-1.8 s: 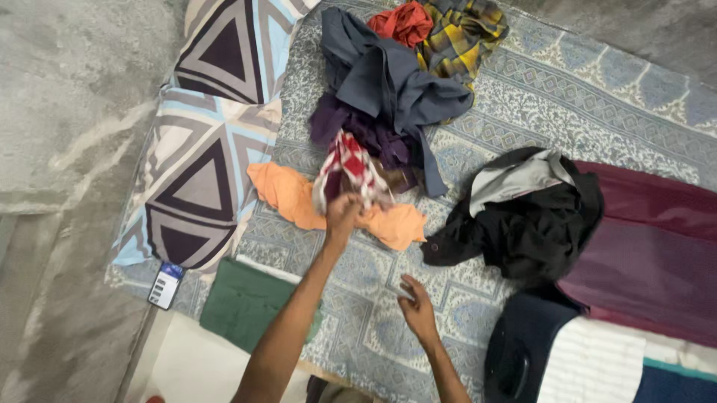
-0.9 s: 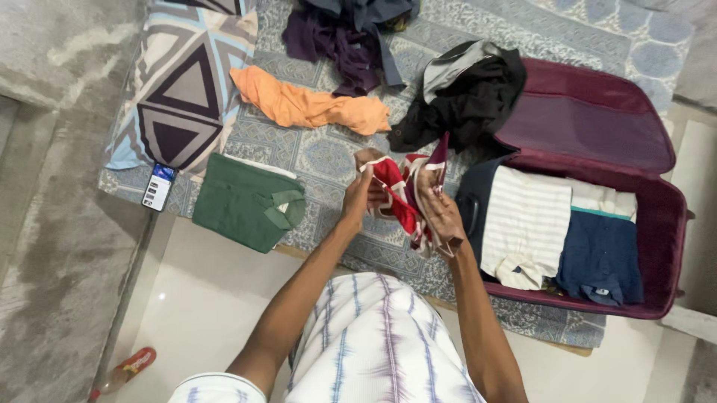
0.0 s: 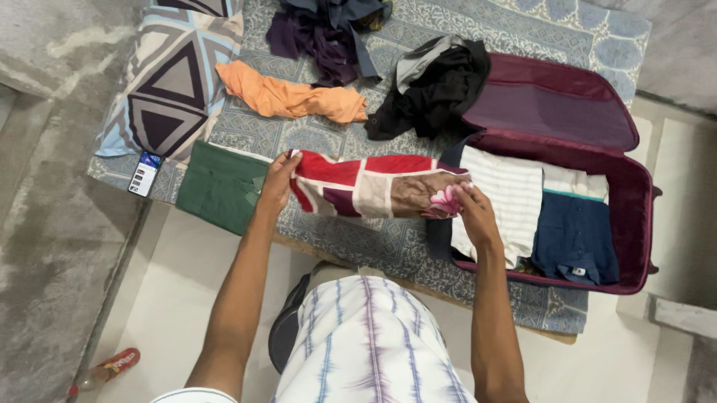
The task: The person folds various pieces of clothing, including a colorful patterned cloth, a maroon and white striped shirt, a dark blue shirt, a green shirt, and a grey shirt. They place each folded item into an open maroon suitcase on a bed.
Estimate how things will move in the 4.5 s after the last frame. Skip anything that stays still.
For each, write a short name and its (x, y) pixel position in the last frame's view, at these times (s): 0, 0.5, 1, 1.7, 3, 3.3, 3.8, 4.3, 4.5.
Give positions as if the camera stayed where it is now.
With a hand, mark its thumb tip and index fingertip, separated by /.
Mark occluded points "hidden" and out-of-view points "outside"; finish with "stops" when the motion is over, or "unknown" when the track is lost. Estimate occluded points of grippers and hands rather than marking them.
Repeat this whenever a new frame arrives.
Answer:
red, purple and brown patterned cloth: (379, 187) (386, 203) (373, 179) (356, 125) (369, 163) (372, 176) (379, 172) (371, 140) (362, 148)
left hand: (299, 155)/(301, 154) (314, 183)/(320, 183) (280, 149)/(281, 146) (275, 140)/(275, 146) (377, 202)/(380, 187) (363, 215)/(360, 189) (340, 192)/(340, 182) (334, 121)/(340, 119) (325, 182)/(328, 174)
right hand: (460, 188)/(454, 188) (457, 208)/(454, 205) (464, 188)/(461, 182) (428, 183)/(428, 173) (387, 203)/(380, 200) (389, 199)/(388, 202) (405, 180)/(408, 179) (412, 137)/(413, 132) (392, 192)/(392, 188)

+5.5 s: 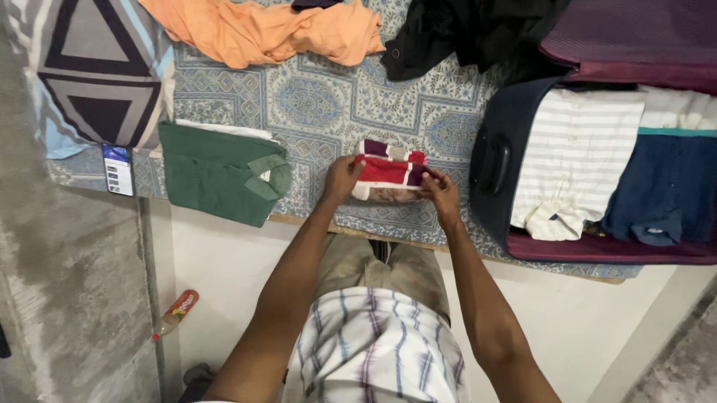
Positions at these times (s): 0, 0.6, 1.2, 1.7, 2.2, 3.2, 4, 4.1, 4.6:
red, purple and brown patterned cloth: (390, 172) (391, 160) (402, 162) (393, 203) (395, 179) (377, 196) (549, 316) (567, 324) (639, 330)
left hand: (364, 162)/(357, 163) (367, 182)/(359, 171) (373, 170)/(367, 163) (366, 187)/(358, 190) (360, 182)/(350, 185) (356, 201)/(350, 194) (526, 312)/(526, 288) (548, 322)/(550, 301) (609, 312)/(604, 283)
right hand: (427, 178)/(428, 173) (411, 177)/(428, 172) (429, 180)/(426, 184) (428, 199)/(428, 199) (419, 195)/(422, 197) (396, 209)/(397, 205) (578, 328)/(566, 312) (595, 332)/(574, 321) (696, 344)/(690, 318)

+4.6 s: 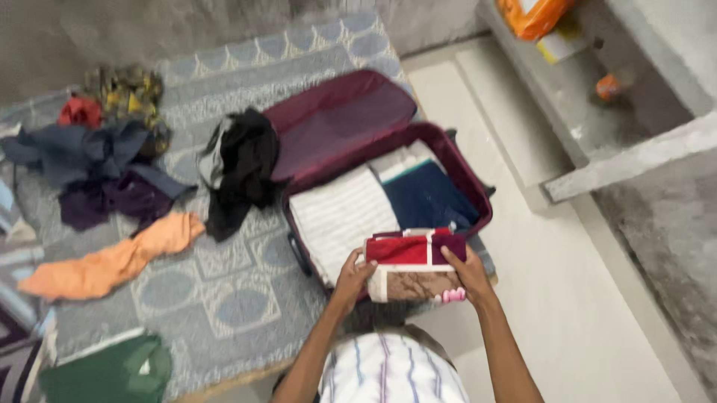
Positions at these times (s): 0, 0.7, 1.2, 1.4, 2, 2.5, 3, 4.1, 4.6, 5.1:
red, purple and brown patterned cloth: (416, 266) (413, 259) (437, 234) (429, 216) (405, 195) (402, 185) (399, 194) (409, 151) stops
left hand: (375, 262)/(373, 249) (388, 272)/(385, 229) (425, 215)/(419, 210) (417, 190)/(412, 194) (385, 164)/(375, 167) (389, 156)/(373, 147) (404, 169)/(390, 158) (416, 198)/(390, 190) (269, 316)/(241, 309) outside/(135, 398)
right hand: (444, 249)/(444, 239) (442, 272)/(440, 228) (477, 206)/(472, 202) (468, 173)/(464, 174) (433, 149)/(435, 149) (416, 142)/(419, 135) (404, 164)/(410, 159) (408, 194)/(400, 177) (266, 314)/(258, 298) outside/(146, 389)

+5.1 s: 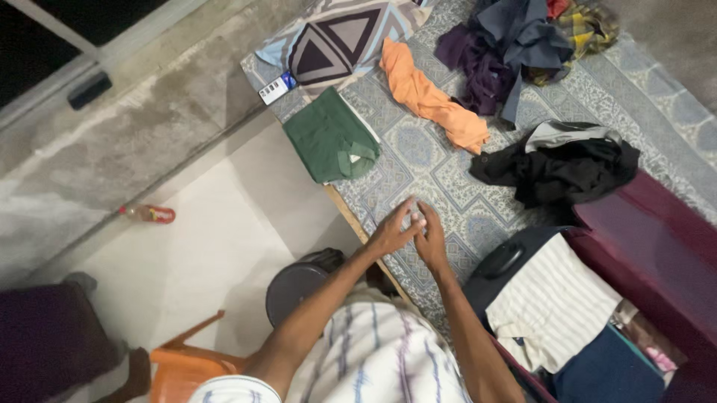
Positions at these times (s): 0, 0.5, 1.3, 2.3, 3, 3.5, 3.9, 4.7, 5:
green collared shirt: (332, 138) (332, 138) (347, 120) (340, 114) (382, 134) (445, 204) (488, 272) (528, 326) (527, 327)
left hand: (422, 223)/(412, 196) (368, 156)/(356, 137) (310, 78)/(298, 65) (304, 71)/(302, 62) (350, 84)/(352, 68) (419, 147)/(430, 133) (488, 232)/(499, 219) (544, 328)/(553, 317) (541, 325)/(549, 315)
right hand: (415, 216)/(420, 202) (369, 156)/(373, 141) (338, 54)/(334, 37) (350, 53)/(348, 43) (424, 115)/(432, 107) (487, 212)/(499, 215) (554, 307)/(566, 314) (616, 390)/(631, 395) (608, 389)/(621, 391)

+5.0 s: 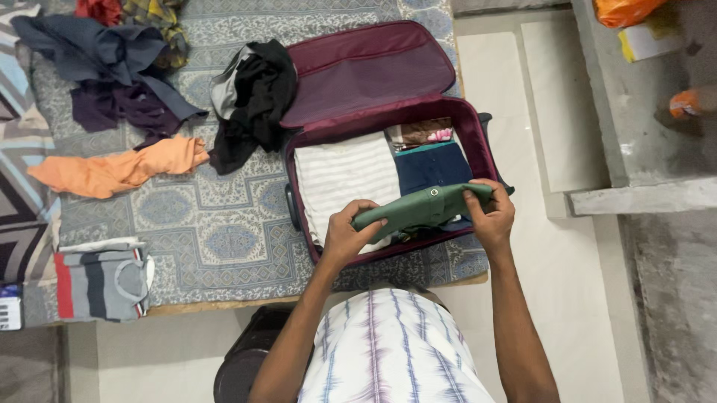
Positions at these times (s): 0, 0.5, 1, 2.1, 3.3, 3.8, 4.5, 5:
green collared shirt: (423, 209) (408, 212) (390, 221) (404, 201) (401, 152) (394, 158) (384, 166) (427, 179)
left hand: (382, 223)/(378, 209) (394, 238)/(380, 201) (407, 188)/(406, 179) (389, 180)/(367, 170) unknown
right hand: (467, 193)/(472, 184) (430, 195)/(432, 178) (427, 177)/(440, 156) (422, 214)/(403, 220) (462, 139)/(454, 141) unknown

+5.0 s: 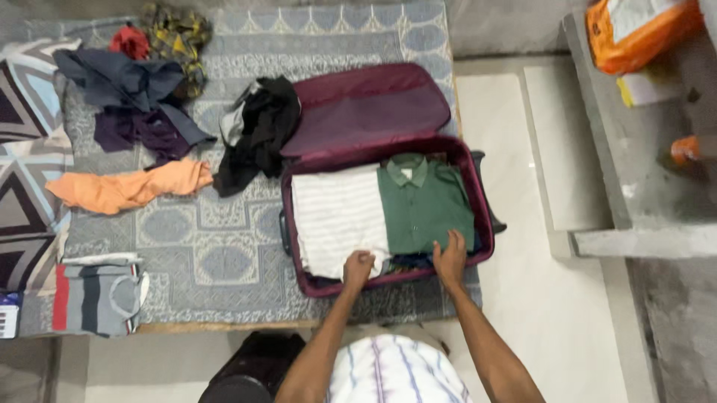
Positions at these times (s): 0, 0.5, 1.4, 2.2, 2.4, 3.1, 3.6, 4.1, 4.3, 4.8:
green collared shirt: (426, 205) (442, 159) stops
grey shirt with red and navy stripes: (99, 297) (99, 297) (99, 297) (99, 297) (99, 297) (92, 291) (104, 292) (79, 294) (66, 292) (60, 293)
left hand: (374, 252)/(369, 252) (353, 271)/(349, 266) (290, 255)/(288, 247) (167, 287)/(169, 282) (134, 289)/(137, 286) (108, 309)/(111, 328) (118, 306)/(117, 328) (95, 315)/(114, 323) (82, 320)/(109, 322) (78, 314)/(111, 295)
right hand: (435, 239)/(450, 226) (397, 268)/(409, 257) (288, 255)/(290, 242) (169, 282)/(169, 269) (144, 280)/(149, 268) (110, 269)/(102, 245) (120, 272)/(122, 254) (69, 283)/(84, 276) (31, 288)/(46, 280) (5, 296)/(17, 287)

